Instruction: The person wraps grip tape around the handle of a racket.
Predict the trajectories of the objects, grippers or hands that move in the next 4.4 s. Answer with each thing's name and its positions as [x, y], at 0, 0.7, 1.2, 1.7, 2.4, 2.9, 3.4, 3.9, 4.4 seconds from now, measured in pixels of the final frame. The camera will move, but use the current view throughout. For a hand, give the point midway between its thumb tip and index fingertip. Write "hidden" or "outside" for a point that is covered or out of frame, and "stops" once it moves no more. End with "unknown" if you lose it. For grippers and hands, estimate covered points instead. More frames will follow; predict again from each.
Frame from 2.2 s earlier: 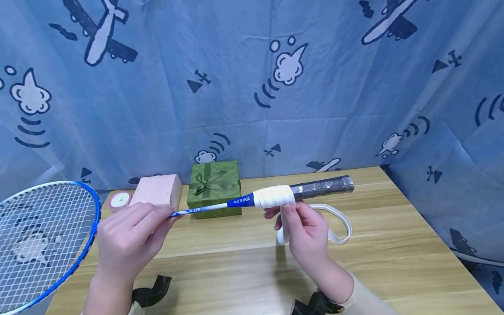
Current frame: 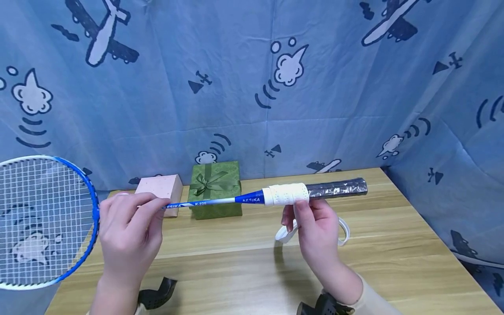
left hand: [172, 200] [172, 209] [173, 209] [176, 211] [175, 211] [179, 214] [180, 215] [183, 209] [184, 211]

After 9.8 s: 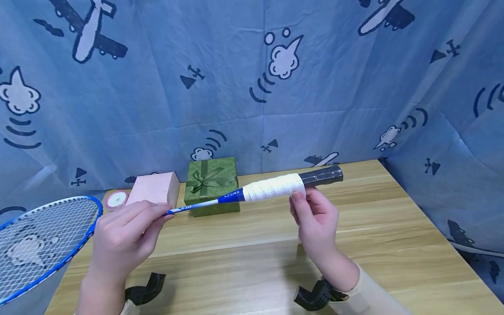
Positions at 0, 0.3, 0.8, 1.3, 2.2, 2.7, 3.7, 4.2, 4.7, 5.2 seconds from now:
left hand: [180, 213] [181, 214] [184, 217] [182, 214] [165, 200] [165, 203] [174, 212] [175, 213] [178, 215] [165, 202]

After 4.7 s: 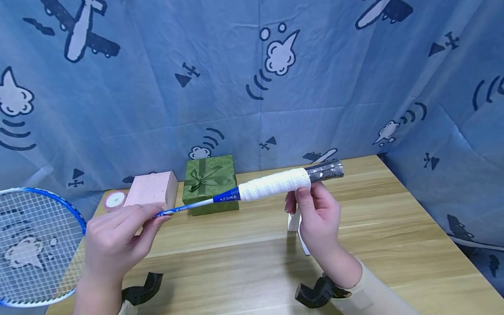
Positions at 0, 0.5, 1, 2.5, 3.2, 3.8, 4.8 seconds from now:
blue and white badminton racket: [181, 208] [177, 202] [181, 205] [172, 203] [173, 206] stops
left hand: [174, 216] [161, 203] [169, 210] [164, 205] [165, 211] [166, 213] [171, 213]

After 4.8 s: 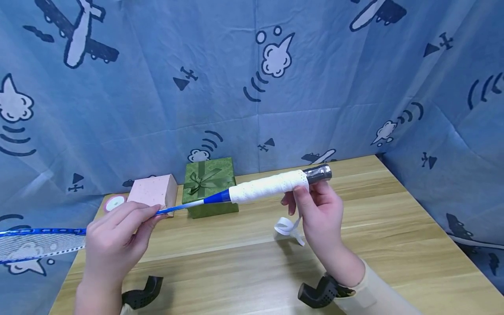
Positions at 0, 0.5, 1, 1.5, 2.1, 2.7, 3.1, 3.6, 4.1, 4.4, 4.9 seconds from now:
blue and white badminton racket: [172, 209] [175, 212] [171, 208] [168, 210] [168, 212] [161, 203] [162, 205] [163, 212] stops
white grip tape: [273, 185] [275, 186] [274, 181] [270, 182] [267, 182] stops
left hand: [169, 214] [175, 216] [165, 211] [164, 214] [168, 215] [158, 204] [158, 205] [162, 213] [158, 212] [159, 209] [162, 212]

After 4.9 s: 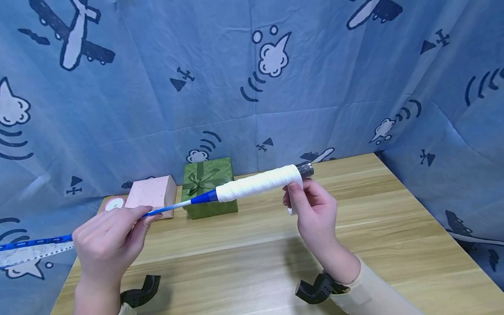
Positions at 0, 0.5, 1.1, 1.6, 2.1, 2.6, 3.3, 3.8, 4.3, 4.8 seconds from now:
left hand: [160, 213] [162, 217] [167, 219] [171, 219] [165, 212] [167, 214] [169, 215] [170, 215] [167, 215] [161, 213]

